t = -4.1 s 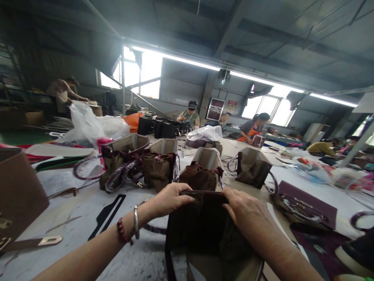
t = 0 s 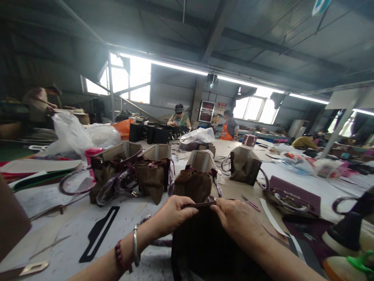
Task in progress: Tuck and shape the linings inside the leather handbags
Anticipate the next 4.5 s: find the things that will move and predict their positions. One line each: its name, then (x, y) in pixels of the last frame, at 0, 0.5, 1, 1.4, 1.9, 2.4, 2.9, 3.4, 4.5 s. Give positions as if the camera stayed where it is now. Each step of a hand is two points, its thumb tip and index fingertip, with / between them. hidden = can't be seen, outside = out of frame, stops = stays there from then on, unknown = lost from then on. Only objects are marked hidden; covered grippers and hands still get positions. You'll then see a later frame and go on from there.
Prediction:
purple leather handbag with olive lining: (209, 244) (219, 253) (229, 263) (225, 252) (232, 252) (235, 253) (246, 263) (247, 260) (257, 278)

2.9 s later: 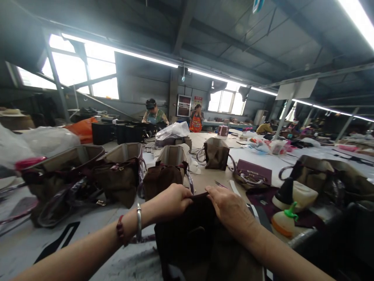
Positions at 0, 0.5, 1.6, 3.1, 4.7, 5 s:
purple leather handbag with olive lining: (202, 240) (203, 238) (209, 250) (241, 276) outside outside
left hand: (190, 202)/(192, 209) (205, 202)/(209, 202) (206, 211)/(210, 219) (257, 216)/(262, 225) (288, 252)/(290, 260) (284, 247)/(284, 254)
right hand: (212, 195)/(205, 191) (212, 194)/(208, 197) (220, 199)/(223, 202) (287, 264)/(271, 253) (292, 275)/(275, 268) outside/(275, 279)

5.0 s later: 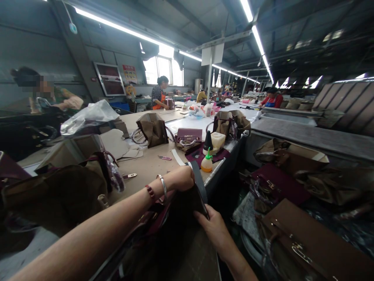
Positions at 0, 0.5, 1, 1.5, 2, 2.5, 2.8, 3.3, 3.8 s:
purple leather handbag with olive lining: (171, 242) (157, 243) (127, 245) outside outside outside outside outside outside
left hand: (191, 184)/(194, 188) (176, 182)/(182, 183) (157, 199)/(166, 199) (158, 276)/(170, 270) (201, 279)/(211, 278) (252, 262)/(252, 262) outside (281, 280)/(278, 279) (259, 270)/(260, 268)
right hand: (195, 209)/(192, 206) (187, 218)/(181, 219) (185, 239)/(180, 248) (208, 275)/outside (241, 277)/outside outside outside outside (261, 280)/outside

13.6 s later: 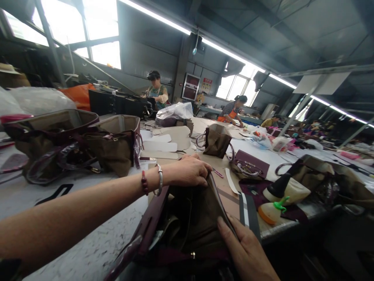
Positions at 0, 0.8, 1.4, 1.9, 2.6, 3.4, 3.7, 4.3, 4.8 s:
purple leather handbag with olive lining: (184, 226) (187, 225) (195, 229) (193, 224) (188, 232) (186, 228) (188, 223) (182, 223) (179, 226)
left hand: (208, 185)/(199, 186) (212, 186)/(204, 186) (220, 190)/(213, 192) (215, 189)/(210, 192) (216, 191)/(210, 190) (218, 193)/(212, 191) (216, 193)/(209, 190) (205, 184)/(198, 186) (204, 183)/(198, 186)
right hand: (218, 219)/(207, 209) (220, 220)/(210, 209) (230, 231)/(217, 223) (231, 230)/(220, 226) (229, 242)/(218, 220) (228, 232)/(229, 244) (216, 202)/(208, 202) (211, 209)/(205, 207) (209, 212)/(203, 210)

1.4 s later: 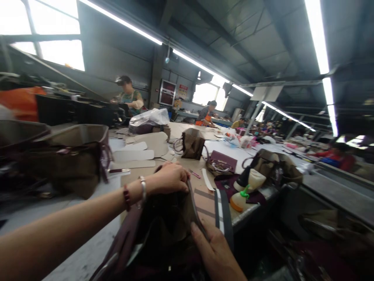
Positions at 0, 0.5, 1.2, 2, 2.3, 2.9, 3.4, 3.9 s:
purple leather handbag with olive lining: (161, 230) (160, 227) (155, 235) (154, 232) (155, 227) (149, 229) (146, 233) (144, 235)
left hand: (185, 189)/(179, 192) (182, 189)/(177, 193) (183, 191)/(177, 191) (184, 192)/(179, 191) (182, 192)/(177, 191) (171, 187)/(165, 190) (170, 186)/(165, 190) (165, 188)/(161, 191)
right hand: (190, 222)/(182, 220) (193, 222)/(185, 221) (189, 232)/(183, 216) (191, 224)/(194, 235) (181, 201)/(176, 202) (176, 208)/(173, 208) (173, 211)/(170, 211) (175, 210)/(170, 216)

